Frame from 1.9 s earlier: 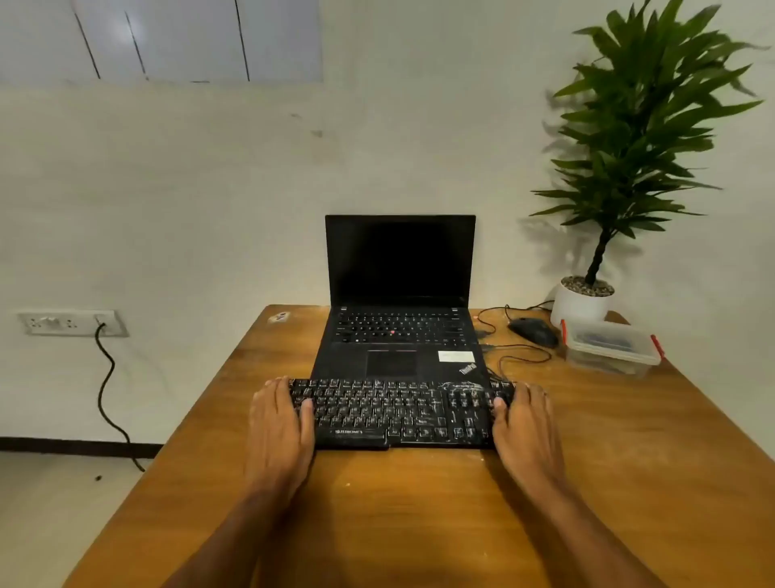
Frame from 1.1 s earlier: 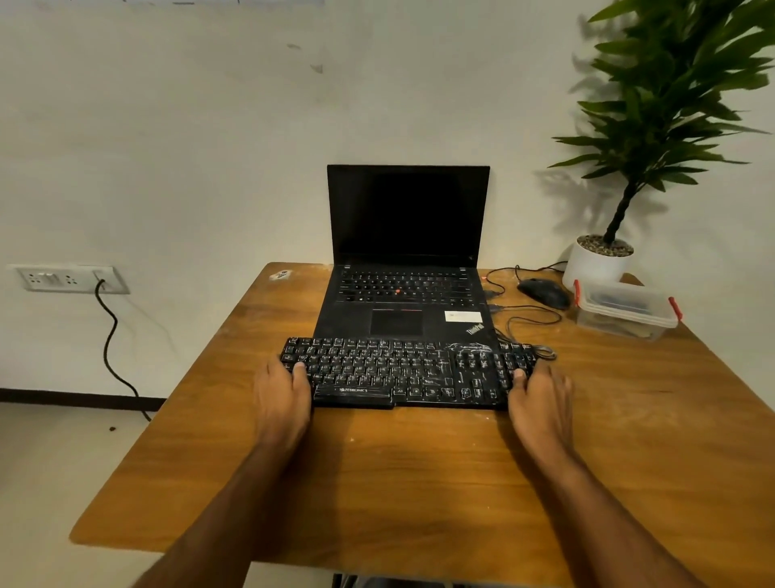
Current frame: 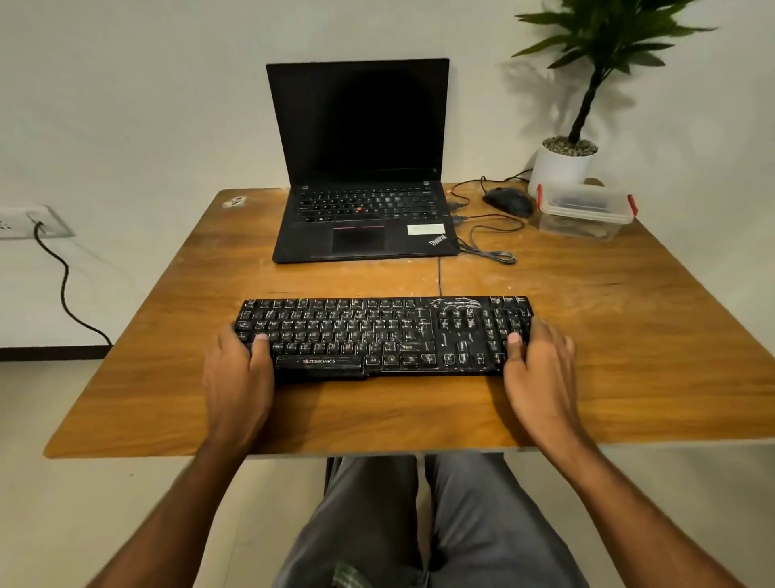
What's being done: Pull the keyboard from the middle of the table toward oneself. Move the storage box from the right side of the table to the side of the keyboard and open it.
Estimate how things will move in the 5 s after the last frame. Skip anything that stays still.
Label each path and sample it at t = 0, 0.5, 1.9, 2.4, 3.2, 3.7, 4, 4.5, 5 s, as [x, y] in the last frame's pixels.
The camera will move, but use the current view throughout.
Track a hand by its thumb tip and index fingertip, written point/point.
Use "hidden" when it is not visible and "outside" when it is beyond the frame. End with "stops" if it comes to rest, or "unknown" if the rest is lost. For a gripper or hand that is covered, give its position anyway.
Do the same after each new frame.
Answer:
clear plastic storage box: [582, 218] [582, 218] [582, 218] [581, 212] [608, 236] [645, 316] [644, 326] stops
clear plastic box lid: [586, 201] [586, 201] [586, 201] [585, 197] [606, 222] [634, 299] [630, 311] [625, 313] [648, 281]
black cleaning brush: hidden hidden hidden [587, 200] [614, 222] [646, 300] [642, 313] [636, 317] [636, 317]
left hand: [259, 333]/[255, 331] [261, 338]/[246, 332] [443, 247]/[420, 217] [552, 196]/[538, 190] [563, 214]/[567, 226] [579, 276]/[582, 300] [569, 289]/[577, 307] [568, 276]/[565, 268] [594, 247]/[595, 246]
right hand: [516, 339]/[531, 322] [518, 350]/[540, 326] [563, 262]/[594, 237] [612, 209]/[641, 191] [647, 229]/[669, 212] [710, 308]/[724, 293] [719, 317]/[725, 311] [730, 331]/[727, 326] [762, 281]/[753, 285]

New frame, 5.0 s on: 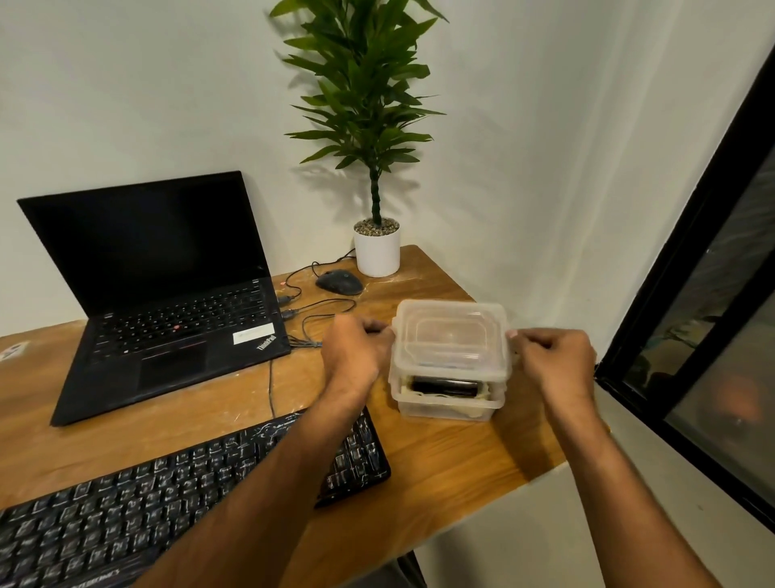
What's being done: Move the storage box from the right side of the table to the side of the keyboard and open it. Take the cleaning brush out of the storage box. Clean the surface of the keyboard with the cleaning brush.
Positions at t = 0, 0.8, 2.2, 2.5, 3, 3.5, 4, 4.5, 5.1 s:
clear plastic box lid: [451, 339] [427, 334] [438, 320] stops
black cleaning brush: [444, 386] [444, 386] [421, 345] [409, 351] [336, 346] [142, 406] outside outside outside
left hand: [390, 326]/[392, 325] [388, 334]/[385, 319] [404, 358]/[404, 311] [394, 367]/[396, 319] [327, 369]/[321, 319] [131, 445]/[122, 379] outside outside outside
right hand: [510, 330]/[506, 335] [470, 329]/[470, 323] [426, 344]/[417, 337] [402, 346]/[401, 344] [337, 343]/[337, 344] [145, 406]/[156, 386] [5, 465]/[5, 442] outside outside

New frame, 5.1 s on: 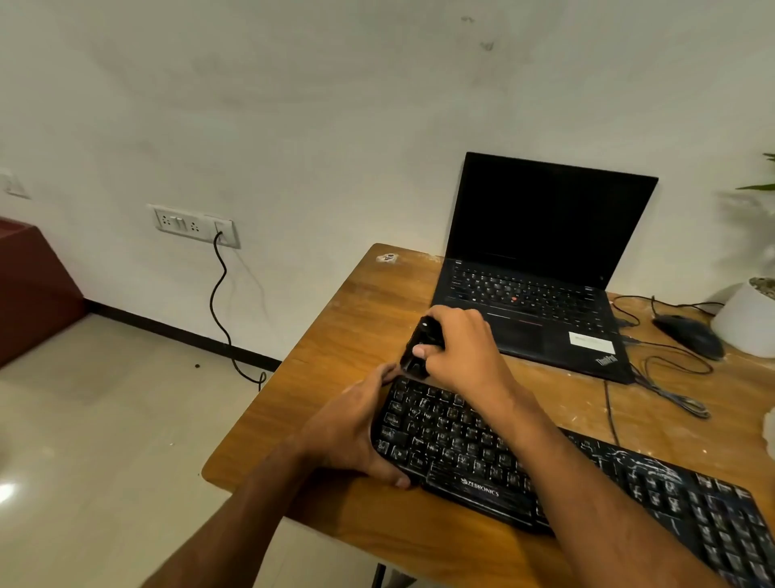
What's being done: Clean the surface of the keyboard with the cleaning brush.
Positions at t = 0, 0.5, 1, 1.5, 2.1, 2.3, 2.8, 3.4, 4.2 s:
black cleaning brush: [420, 348] [419, 357] [412, 358] [424, 348] [417, 358] [416, 370] stops
right hand: [417, 347]/[423, 331] [404, 357]/[415, 343] [401, 357]/[411, 350] [412, 351]/[421, 339] [405, 361]/[413, 352] [403, 367]/[409, 356] [409, 367]/[417, 361] [410, 368]/[422, 356] [408, 374]/[418, 369]

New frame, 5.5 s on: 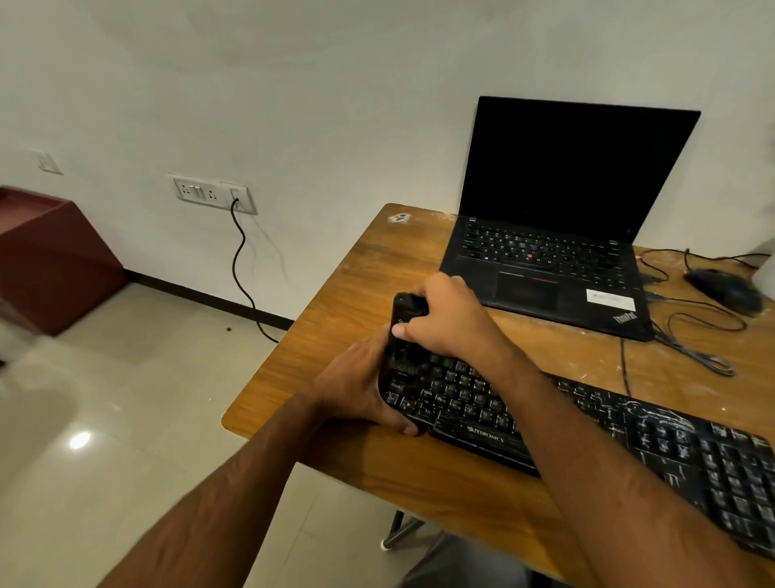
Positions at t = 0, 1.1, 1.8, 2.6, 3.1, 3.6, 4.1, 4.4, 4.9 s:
black cleaning brush: [408, 327] [402, 349] [403, 356] [421, 365] [435, 355] [487, 302] [460, 318] [466, 314] [480, 312]
left hand: [409, 425]/[410, 330] [408, 423]/[410, 339] [404, 420]/[408, 338] [417, 427]/[407, 323] [419, 430]/[411, 323] [431, 441]/[431, 327] stops
right hand: [398, 329]/[411, 319] [391, 347]/[406, 339] [390, 356]/[402, 347] [412, 365]/[423, 352] [426, 345]/[437, 339] [476, 295]/[489, 295] [450, 311]/[459, 303] [455, 312]/[463, 301] [469, 315]/[473, 302]

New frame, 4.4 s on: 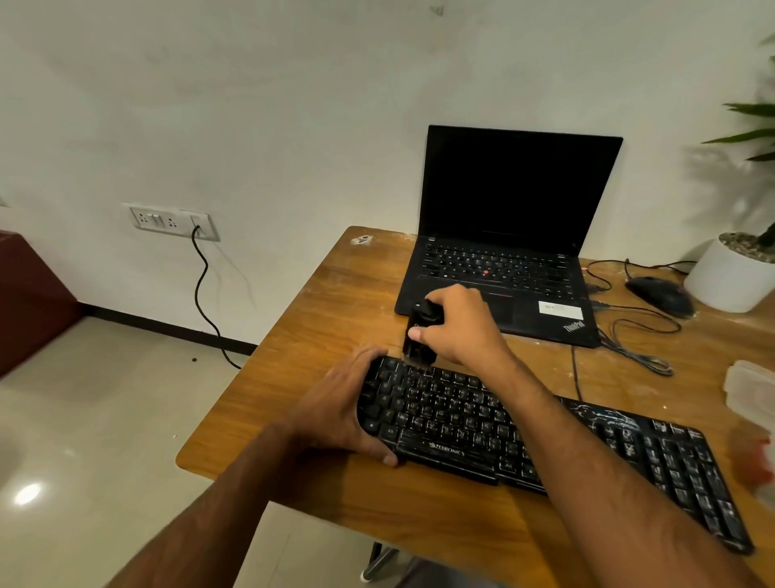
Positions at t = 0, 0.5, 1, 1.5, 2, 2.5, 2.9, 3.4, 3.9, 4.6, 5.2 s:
black cleaning brush: [423, 332] [436, 329] [427, 347] [427, 337] [422, 362] [418, 352] [401, 354] [423, 334] [433, 354] [418, 363] [408, 360]
right hand: [412, 331]/[420, 319] [426, 333]/[429, 319] [423, 349]/[424, 332] [419, 337]/[425, 324] [409, 355]/[421, 347] [406, 348]/[419, 344] [386, 357]/[400, 350] [411, 334]/[418, 323] [420, 354]/[427, 341] [404, 366]/[409, 348] [395, 359]/[404, 343]

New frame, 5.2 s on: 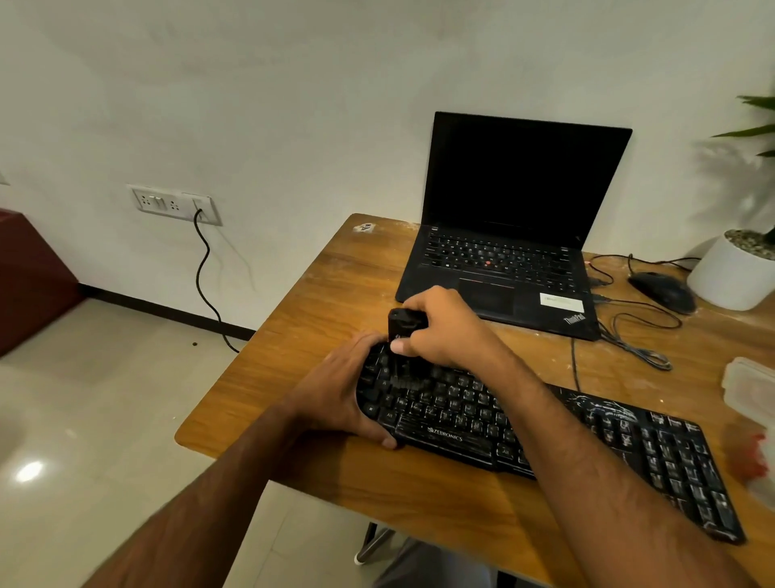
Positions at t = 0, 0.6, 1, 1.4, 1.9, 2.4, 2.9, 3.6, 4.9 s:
black cleaning brush: [407, 346] [423, 356] [417, 347] [400, 356] [412, 370] [423, 375] [408, 366] [436, 386] [455, 349]
left hand: [394, 442]/[394, 337] [395, 441]/[394, 339] [396, 440]/[396, 340] [396, 439]/[397, 337] [398, 440]/[399, 340] [398, 440]/[398, 343] [397, 439]/[398, 341] [395, 441]/[396, 340] [421, 450]/[432, 349]
right hand: [395, 344]/[403, 330] [408, 347]/[416, 336] [401, 342]/[411, 332] [386, 355]/[395, 340] [397, 368]/[403, 354] [406, 369]/[411, 354] [395, 365]/[397, 351] [416, 379]/[416, 360] [442, 355]/[448, 339]

